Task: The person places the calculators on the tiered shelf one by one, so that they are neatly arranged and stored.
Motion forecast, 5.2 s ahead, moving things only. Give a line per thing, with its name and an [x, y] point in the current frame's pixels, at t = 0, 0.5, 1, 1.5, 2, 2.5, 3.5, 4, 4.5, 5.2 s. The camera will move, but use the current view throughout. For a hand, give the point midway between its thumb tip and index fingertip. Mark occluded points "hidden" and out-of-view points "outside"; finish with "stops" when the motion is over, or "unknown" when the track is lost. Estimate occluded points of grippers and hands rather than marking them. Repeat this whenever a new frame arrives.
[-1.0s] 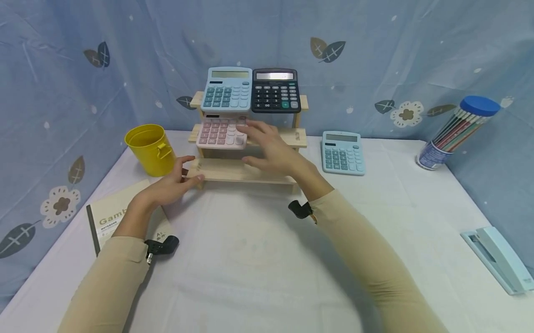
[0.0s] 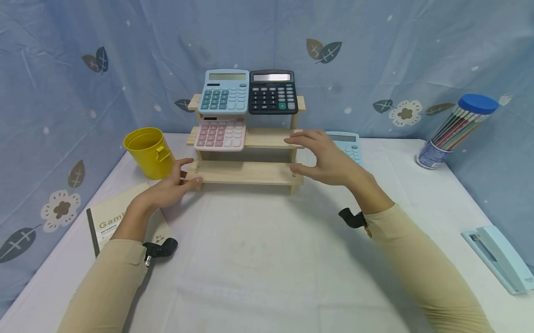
light blue calculator: [343, 153] [343, 153] [343, 153] [343, 153] [343, 153] [341, 152] [344, 146] [346, 138] [341, 138] [312, 144]
right hand: [289, 155] [312, 150] [321, 148] [328, 142] [330, 142] [335, 145] [344, 137] [350, 129] [344, 133] [313, 143]

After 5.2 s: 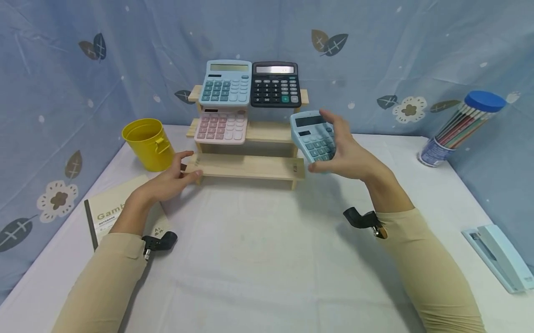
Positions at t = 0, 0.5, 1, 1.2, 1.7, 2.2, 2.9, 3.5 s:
light blue calculator: [316, 139] [299, 143] [288, 141] [283, 139] [278, 138] [273, 131] [270, 126] [271, 125]
right hand: [316, 138] [297, 146] [282, 148] [278, 144] [273, 146] [271, 142] [266, 129] [266, 128]

